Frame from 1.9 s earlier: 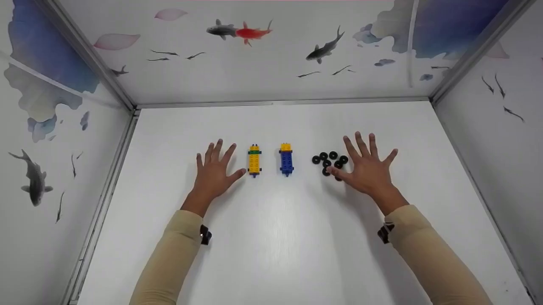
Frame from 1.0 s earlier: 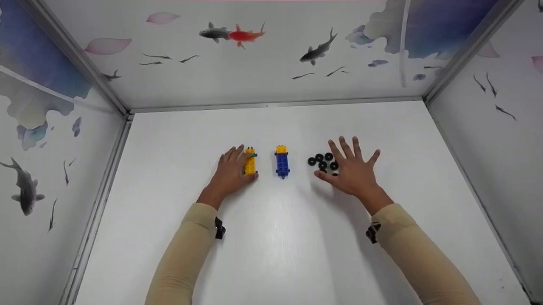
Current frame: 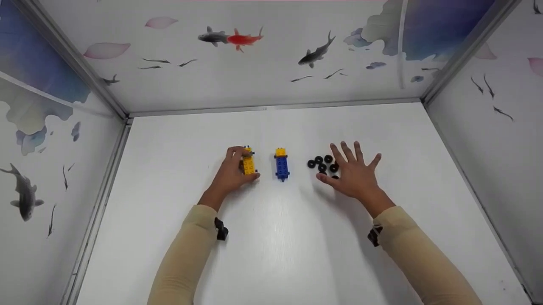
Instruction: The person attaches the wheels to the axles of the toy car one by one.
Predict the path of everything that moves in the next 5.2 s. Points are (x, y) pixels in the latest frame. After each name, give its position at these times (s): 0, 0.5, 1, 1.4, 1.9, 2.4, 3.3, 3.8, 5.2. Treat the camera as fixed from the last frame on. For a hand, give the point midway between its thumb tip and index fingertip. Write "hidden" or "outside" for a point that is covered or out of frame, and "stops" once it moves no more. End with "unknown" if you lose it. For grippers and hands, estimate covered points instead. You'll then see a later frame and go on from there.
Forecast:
yellow toy car with green stripe: (249, 162) (251, 159) (249, 159) (250, 160) (253, 163) (257, 166) (264, 169) (268, 171) (277, 174)
black toy wheel: (322, 175) (322, 175) (322, 175) (322, 175) (322, 176) (322, 176) (312, 164) (297, 160) (285, 162)
left hand: (260, 166) (259, 161) (255, 157) (255, 156) (258, 159) (262, 161) (267, 163) (272, 166) (280, 168)

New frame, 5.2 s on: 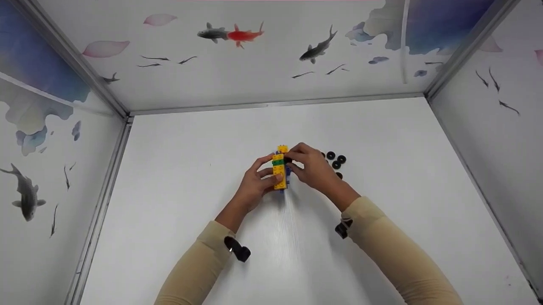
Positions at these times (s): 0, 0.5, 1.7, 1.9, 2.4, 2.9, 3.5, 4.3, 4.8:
right hand: (289, 163) (290, 164) (290, 163) (291, 162) (302, 165) (323, 168) (338, 175) (339, 180) (331, 175)

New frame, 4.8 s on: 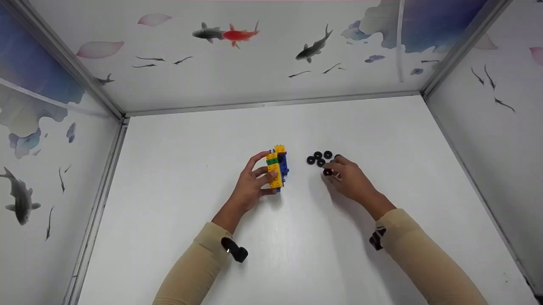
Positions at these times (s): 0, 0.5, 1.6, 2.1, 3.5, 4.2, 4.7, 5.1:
black toy wheel: (327, 172) (316, 170) (292, 177) stops
right hand: (328, 174) (317, 174) (293, 181) stops

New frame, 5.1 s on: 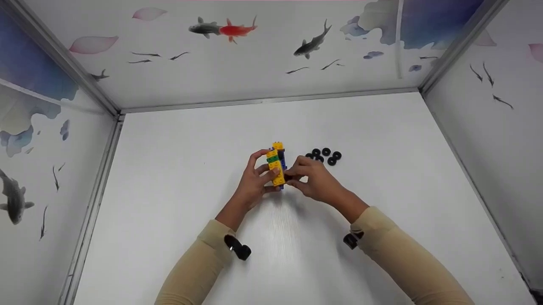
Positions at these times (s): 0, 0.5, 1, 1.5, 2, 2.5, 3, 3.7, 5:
yellow toy car with green stripe: (276, 168) (276, 168) (276, 167) (277, 166) (277, 167) (279, 168) (281, 168) (287, 171) (281, 170)
black toy wheel: (281, 155) (281, 156) (281, 154) (283, 154) (283, 155) (285, 155) (287, 156) hidden (292, 177)
black toy wheel: (288, 177) (288, 178) (288, 176) (288, 176) (288, 178) (289, 178) (291, 179) (294, 184) (270, 176)
left hand: (278, 160) (279, 160) (279, 159) (279, 158) (281, 160) (282, 161) (285, 162) (291, 168) (275, 159)
right hand: (289, 181) (289, 180) (290, 179) (290, 179) (290, 180) (290, 181) (296, 158) (287, 153) (291, 164)

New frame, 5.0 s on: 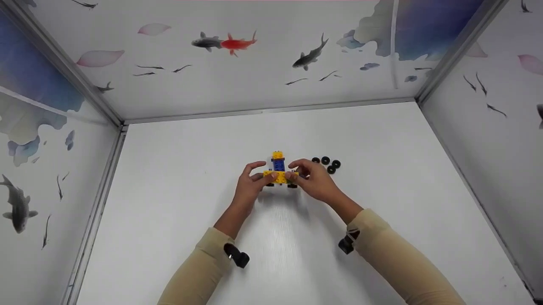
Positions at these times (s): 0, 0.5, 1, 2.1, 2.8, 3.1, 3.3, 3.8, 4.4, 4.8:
black toy wheel: (292, 186) (286, 191) (278, 196) (274, 193) (277, 191) (277, 191) (277, 191) (277, 190) hidden hidden
black toy wheel: (270, 185) (263, 186) hidden (269, 171) (274, 170) (274, 169) (274, 170) (274, 172) hidden hidden
left hand: (275, 168) (275, 166) (280, 165) (284, 166) (286, 171) (287, 174) stops

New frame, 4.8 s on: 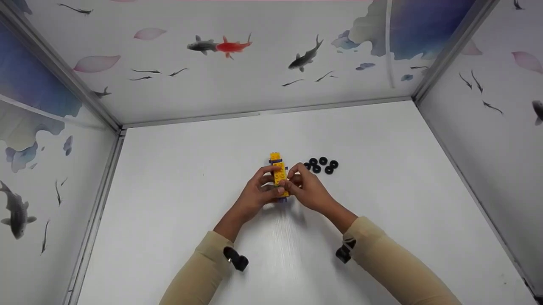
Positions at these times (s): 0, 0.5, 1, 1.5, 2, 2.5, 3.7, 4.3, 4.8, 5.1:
black toy wheel: (328, 170) (328, 170) (328, 170) (329, 171) (330, 174) (329, 174) (310, 165) (299, 169) (294, 170) (293, 171)
right hand: (289, 181) (299, 177) (323, 171) (330, 173) (331, 176) (330, 175) (312, 168) (300, 171) (295, 173) (294, 173)

